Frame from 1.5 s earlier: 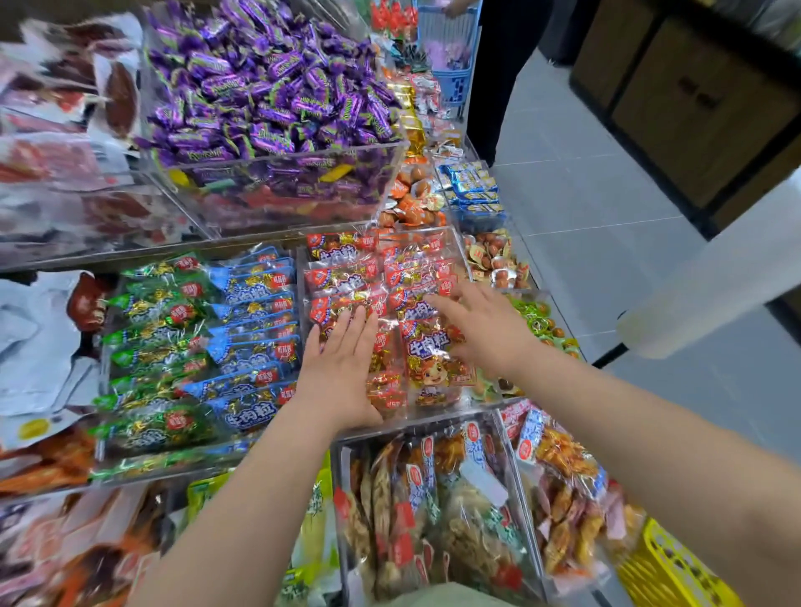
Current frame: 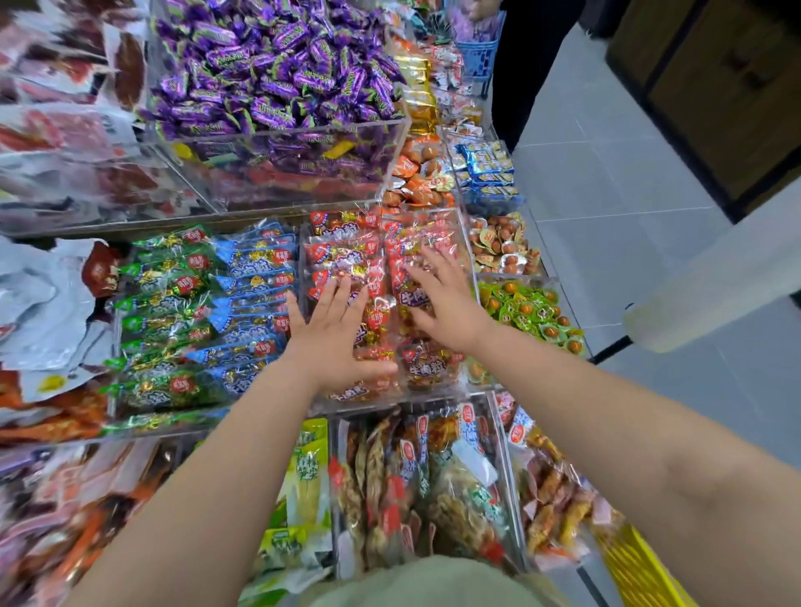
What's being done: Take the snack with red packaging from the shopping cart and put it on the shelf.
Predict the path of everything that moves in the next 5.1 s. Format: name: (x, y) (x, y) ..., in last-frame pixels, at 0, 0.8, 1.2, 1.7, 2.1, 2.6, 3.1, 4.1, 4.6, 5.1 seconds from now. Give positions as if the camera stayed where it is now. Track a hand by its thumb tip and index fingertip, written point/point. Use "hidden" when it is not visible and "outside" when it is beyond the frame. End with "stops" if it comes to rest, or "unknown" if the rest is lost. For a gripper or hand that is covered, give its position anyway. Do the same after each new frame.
red beef snack packet: hidden hidden hidden outside outside outside outside outside (662, 562) (724, 579)
red beef snack packet: hidden outside outside outside outside outside outside outside outside (734, 605)
left hand: (399, 365)/(364, 281) (500, 591)/outside outside outside (705, 540)/(698, 546) (661, 491)/(651, 496) (654, 488)/(655, 499) outside/(720, 590) (678, 561)/(669, 546) outside/(721, 569)
right hand: (410, 306)/(405, 261) outside outside outside outside outside outside outside outside outside

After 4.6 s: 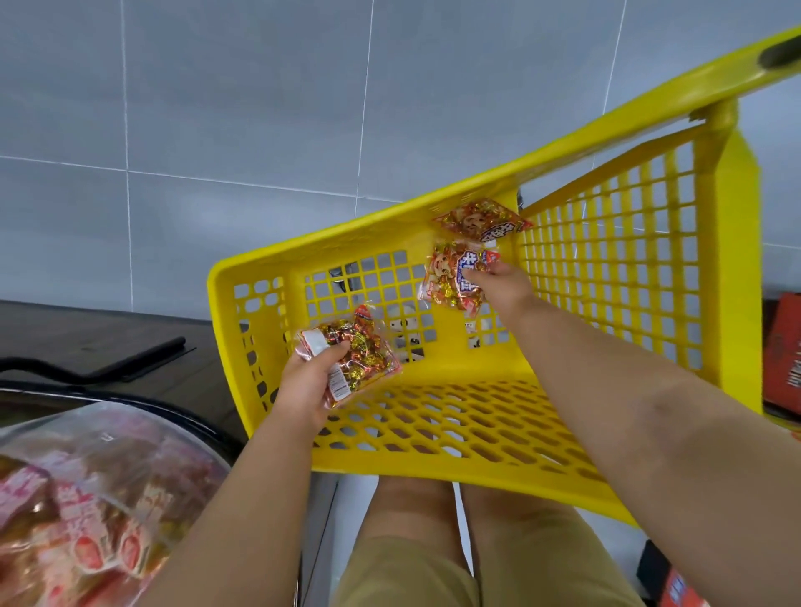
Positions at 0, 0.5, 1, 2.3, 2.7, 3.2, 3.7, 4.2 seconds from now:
red beef snack packet: (350, 354) (363, 330) hidden hidden hidden hidden hidden hidden
red beef snack packet: (457, 275) (395, 330) (381, 341) outside outside outside outside outside
red beef snack packet: (483, 220) (483, 220) (482, 220) outside outside outside outside outside
left hand: (349, 342)/(337, 332) (393, 309)/(367, 295) (387, 334)/(351, 313) outside outside outside outside unknown
right hand: (461, 271)/(475, 269) (402, 322)/(409, 316) (464, 217)/(504, 220) outside/(264, 601) outside outside outside outside

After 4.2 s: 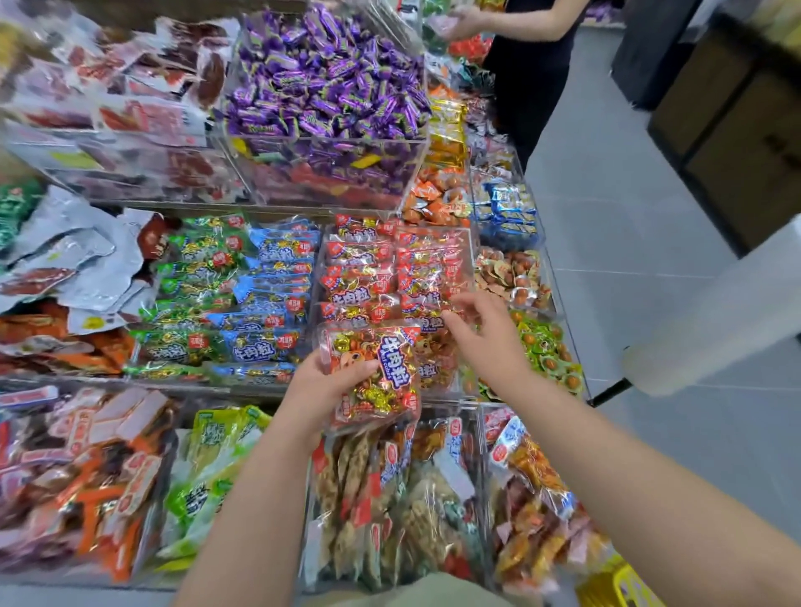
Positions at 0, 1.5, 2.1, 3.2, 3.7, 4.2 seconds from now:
red beef snack packet: hidden (349, 355) (392, 344) (424, 350) (426, 348) (430, 355)
red beef snack packet: (373, 373) (427, 334) hidden hidden hidden hidden
left hand: (383, 363)/(358, 350) (330, 321)/(330, 324) (367, 323)/(364, 330) (386, 369)/(367, 314) (386, 365)/(369, 315) (361, 394)/(349, 353)
right hand: (442, 312)/(445, 300) (432, 373)/(423, 372) (407, 315)/(408, 300) (429, 330)/(408, 310) (430, 341)/(426, 327) (455, 377)/(461, 352)

